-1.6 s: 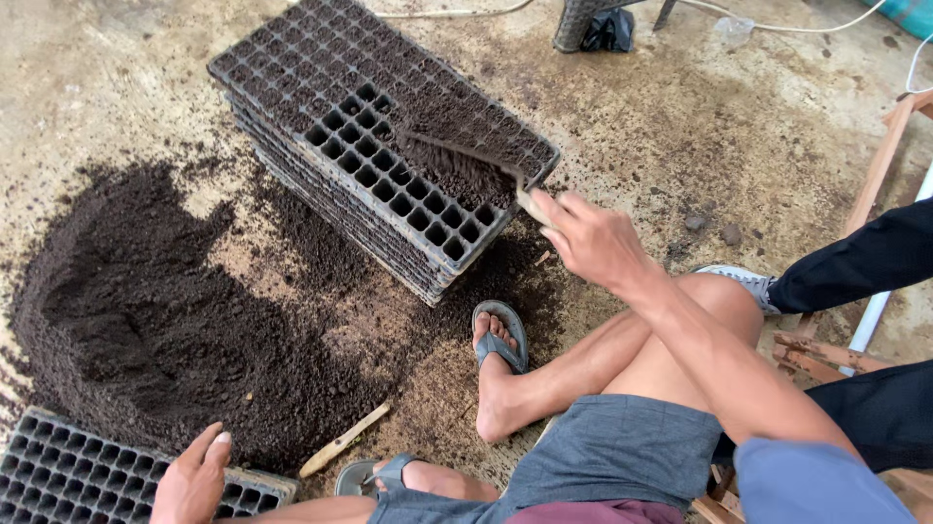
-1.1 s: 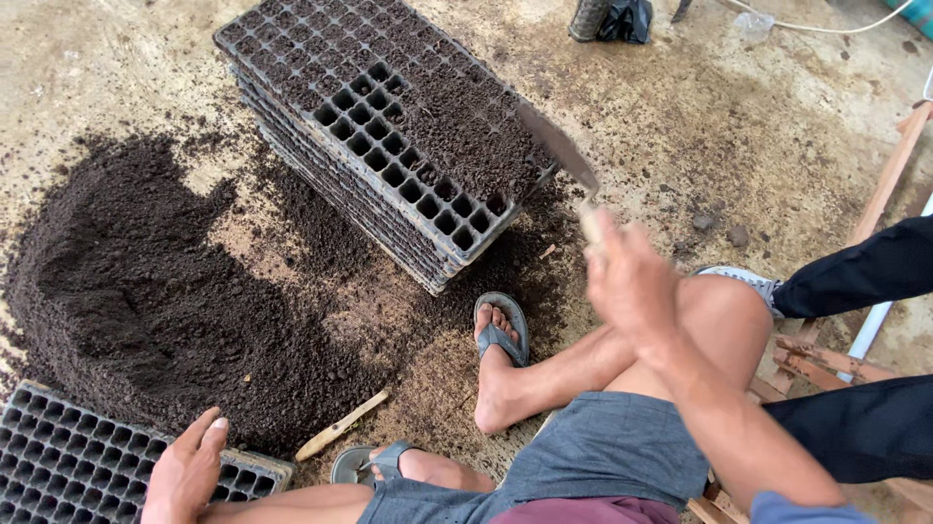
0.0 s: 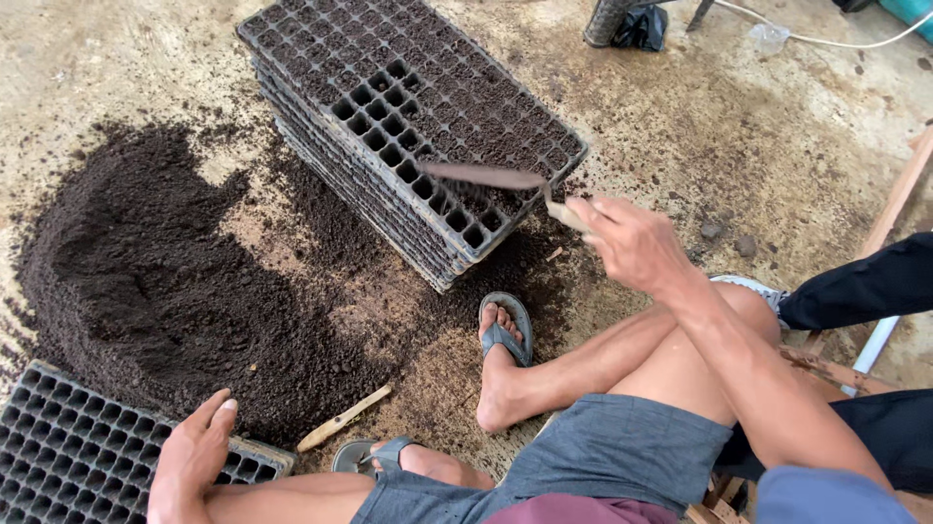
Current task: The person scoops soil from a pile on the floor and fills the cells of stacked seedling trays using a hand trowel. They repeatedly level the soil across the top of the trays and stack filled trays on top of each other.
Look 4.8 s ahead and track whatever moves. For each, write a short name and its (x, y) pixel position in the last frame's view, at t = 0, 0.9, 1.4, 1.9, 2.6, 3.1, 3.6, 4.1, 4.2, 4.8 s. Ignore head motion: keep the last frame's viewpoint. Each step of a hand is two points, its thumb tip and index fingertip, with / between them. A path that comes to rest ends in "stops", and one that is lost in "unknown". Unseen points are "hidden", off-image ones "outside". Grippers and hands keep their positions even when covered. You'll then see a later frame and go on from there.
hand trowel with wooden handle: (513, 182) (506, 209) (506, 216) (500, 236) (422, 263) (483, 179) (508, 118) (408, 86) (466, 71) (294, 134)
left hand: (228, 406)/(230, 392) (225, 411)/(228, 395) (220, 419)/(221, 402) (226, 413)/(228, 394) (227, 410)/(230, 393) (218, 424)/(221, 403) (214, 433)/(219, 411) (219, 425)/(221, 408) (213, 434)/(215, 417) (214, 434)/(220, 414)
right hand: (590, 233)/(569, 202) (565, 305)/(559, 256) (589, 267)/(566, 238) (559, 295)/(543, 260) (472, 310)/(452, 279) (504, 239)/(503, 204) (523, 136)/(520, 159) (439, 143)/(430, 150) (478, 93)/(479, 88) (337, 197)/(338, 164)

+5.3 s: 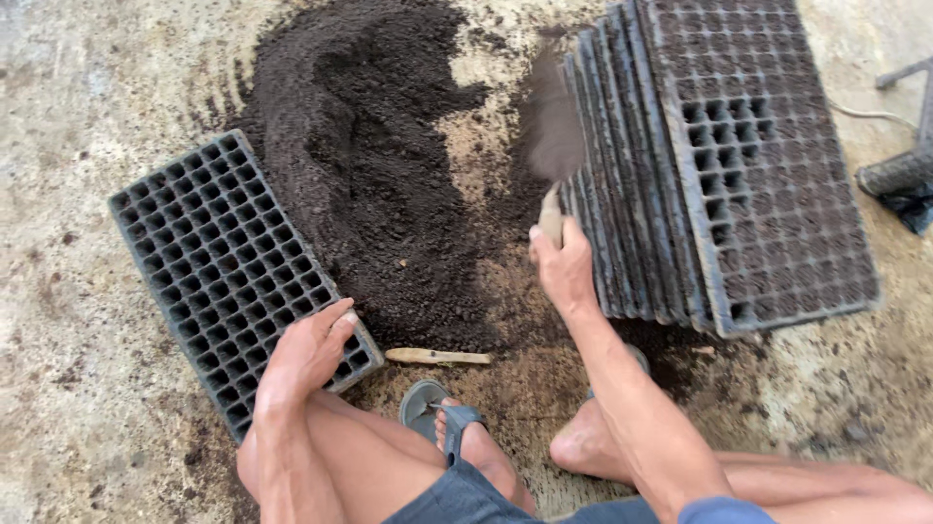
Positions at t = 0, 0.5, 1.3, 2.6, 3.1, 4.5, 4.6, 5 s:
hand trowel with wooden handle: (554, 153) (496, 200) (408, 215) (782, 206) (808, 168) (855, 150) (854, 134) (814, 145)
left hand: (353, 318)/(353, 302) (326, 318)/(328, 303) (365, 287)/(364, 271) (373, 307)/(373, 296) (376, 304)/(376, 294) (383, 303)/(384, 293) stops
right hand: (533, 229)/(538, 235) (504, 237)/(512, 237) (435, 244)/(432, 255) (813, 285)/(821, 252) (838, 229)/(834, 197) (863, 192)/(852, 183) (860, 171)/(837, 169) (826, 207)/(824, 171)

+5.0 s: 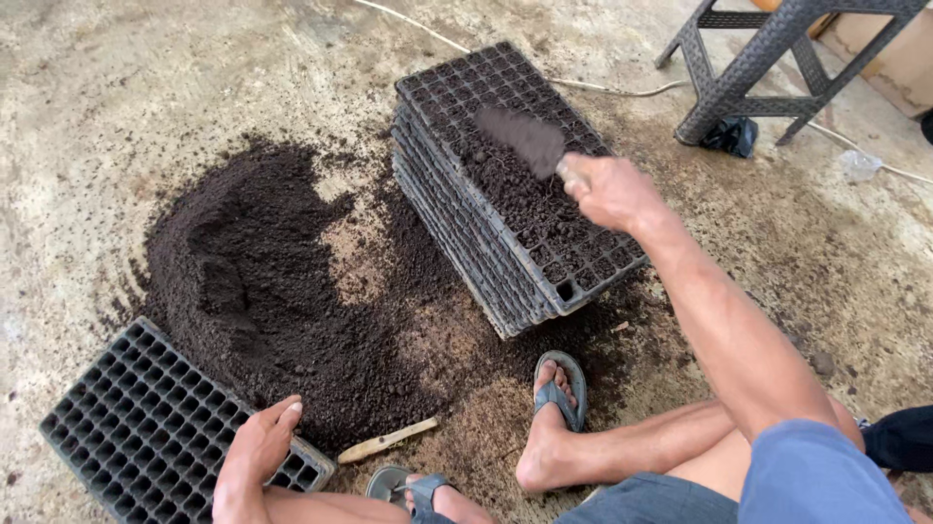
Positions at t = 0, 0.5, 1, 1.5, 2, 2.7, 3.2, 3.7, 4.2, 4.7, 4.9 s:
hand trowel with wooden handle: (536, 148) (498, 142) (563, 163) (523, 122) (547, 167) (534, 179) (594, 187) (550, 154) (579, 217) (620, 251) (616, 244)
right hand: (566, 185)/(559, 161) (542, 177)/(536, 151) (588, 181)/(589, 173) (559, 137)/(569, 153) (602, 178)/(592, 165) (591, 183)/(572, 180) (635, 207)/(626, 197) (604, 170)/(597, 153) (647, 228)/(633, 212) (665, 306)/(665, 278) (675, 296)/(672, 278)

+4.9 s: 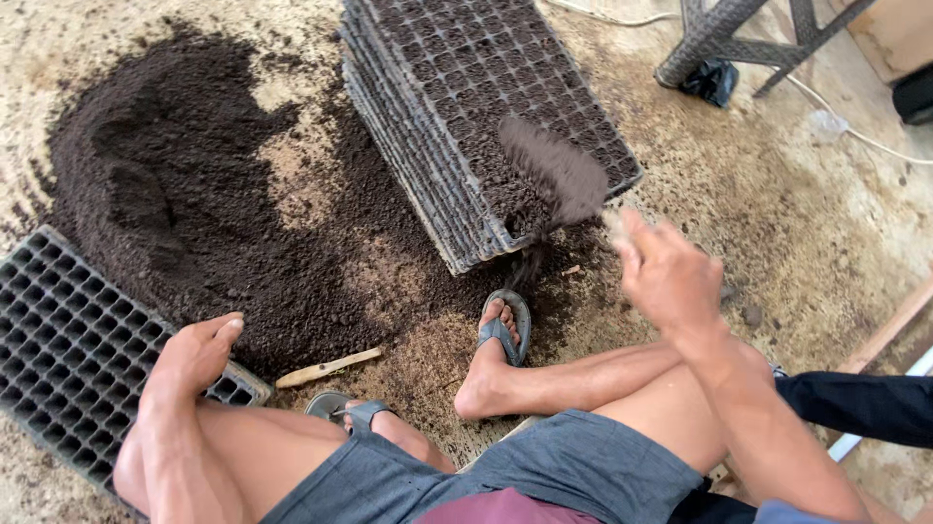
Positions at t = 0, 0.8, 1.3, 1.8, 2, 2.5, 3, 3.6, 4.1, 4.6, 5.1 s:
hand trowel with wooden handle: (571, 180) (629, 151) (506, 215) (527, 194) (508, 170) (498, 148) (578, 184) (574, 82) (557, 28) outside (336, 7)
left hand: (237, 324)/(240, 318) (231, 331)/(237, 322) (234, 326)/(241, 317) (221, 338)/(231, 322) (224, 335)/(234, 322) (225, 334)/(235, 321) (226, 331)/(236, 319) (216, 342)/(226, 330) (213, 345)/(223, 333) (219, 344)/(227, 333) (207, 344)/(214, 336)
right hand: (622, 240)/(623, 221) (666, 220)/(673, 185) (545, 297)/(536, 249) (551, 268)/(542, 229) (546, 227)/(546, 213) (517, 212)/(524, 202) (596, 254)/(591, 275) (582, 137)/(581, 132) (564, 64)/(568, 63) (518, 29)/(511, 27) (375, 40)/(367, 17)

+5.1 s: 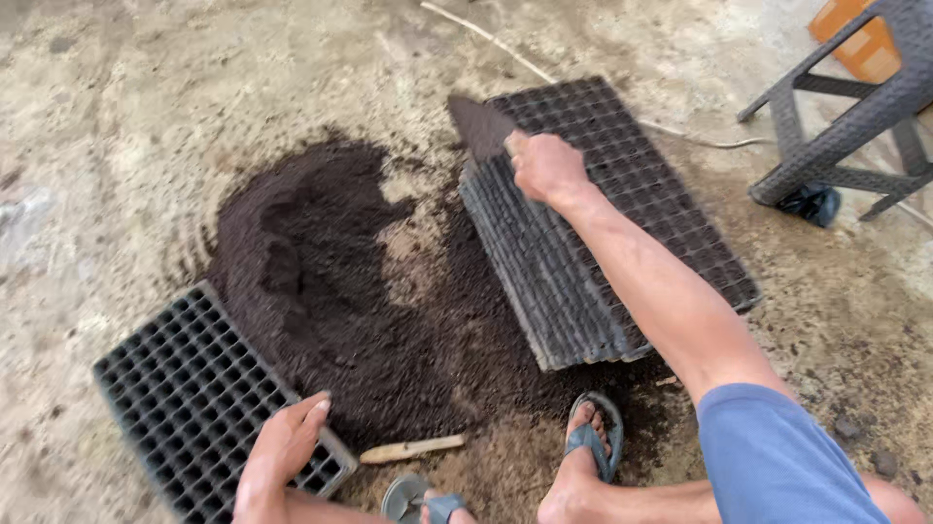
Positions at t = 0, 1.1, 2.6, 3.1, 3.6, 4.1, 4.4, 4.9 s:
hand trowel with wooden handle: (490, 132) (489, 224) (444, 382) (464, 390) (425, 341) (418, 284) (470, 232) (462, 297)
left hand: (324, 406)/(327, 397) (345, 400)/(357, 383) (339, 418)/(344, 400) (341, 412)/(347, 394) (344, 407)/(348, 391) (330, 413)/(335, 397) (325, 410)/(327, 398) (320, 409)/(325, 396)
right hand: (519, 159)/(512, 140) (496, 288)/(508, 275) (444, 435)/(450, 432) (454, 416)/(458, 418) (432, 365)/(436, 377) (429, 320)/(442, 323) (456, 253)/(453, 257) (443, 326)/(448, 329)

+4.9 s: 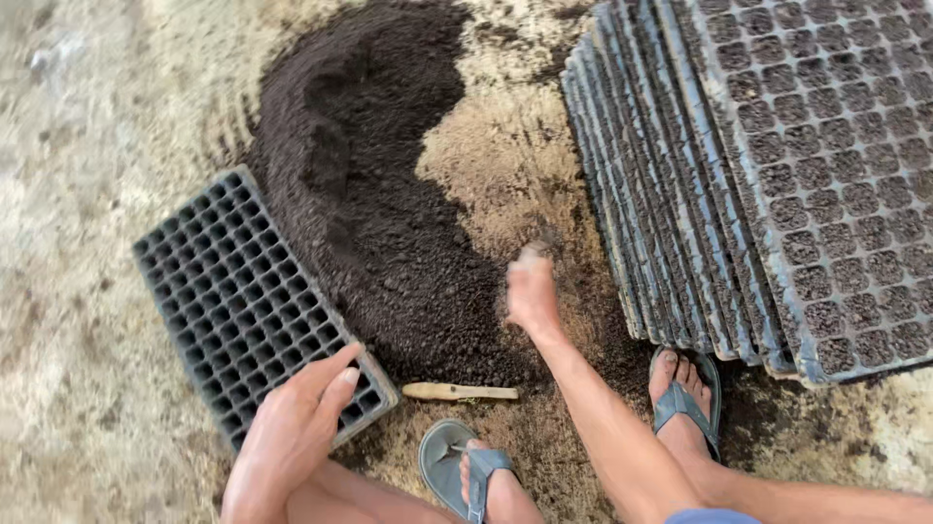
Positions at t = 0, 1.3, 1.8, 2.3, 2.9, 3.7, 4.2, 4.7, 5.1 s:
hand trowel with wooden handle: (539, 240) (370, 192) (348, 211) (355, 225) stops
empty black seedling tray: (259, 313) (259, 313) (259, 313) (269, 331) (242, 342) (337, 297) (452, 219) (674, 159) (829, 132)
left hand: (350, 376)/(359, 351) (184, 406)/(190, 392) (229, 451)/(226, 441) (237, 397)/(225, 401) (170, 419)/(162, 415) (265, 368)/(254, 361) (357, 269)/(354, 271) (544, 184)/(537, 184) (761, 140)/(731, 130)
right hand: (510, 274)/(515, 278) (352, 234)/(370, 232) (339, 238)/(370, 234) (320, 324)/(327, 297) (300, 292)/(321, 278) (386, 222)/(394, 219) (554, 134)/(557, 133) (850, 68)/(828, 85) outside

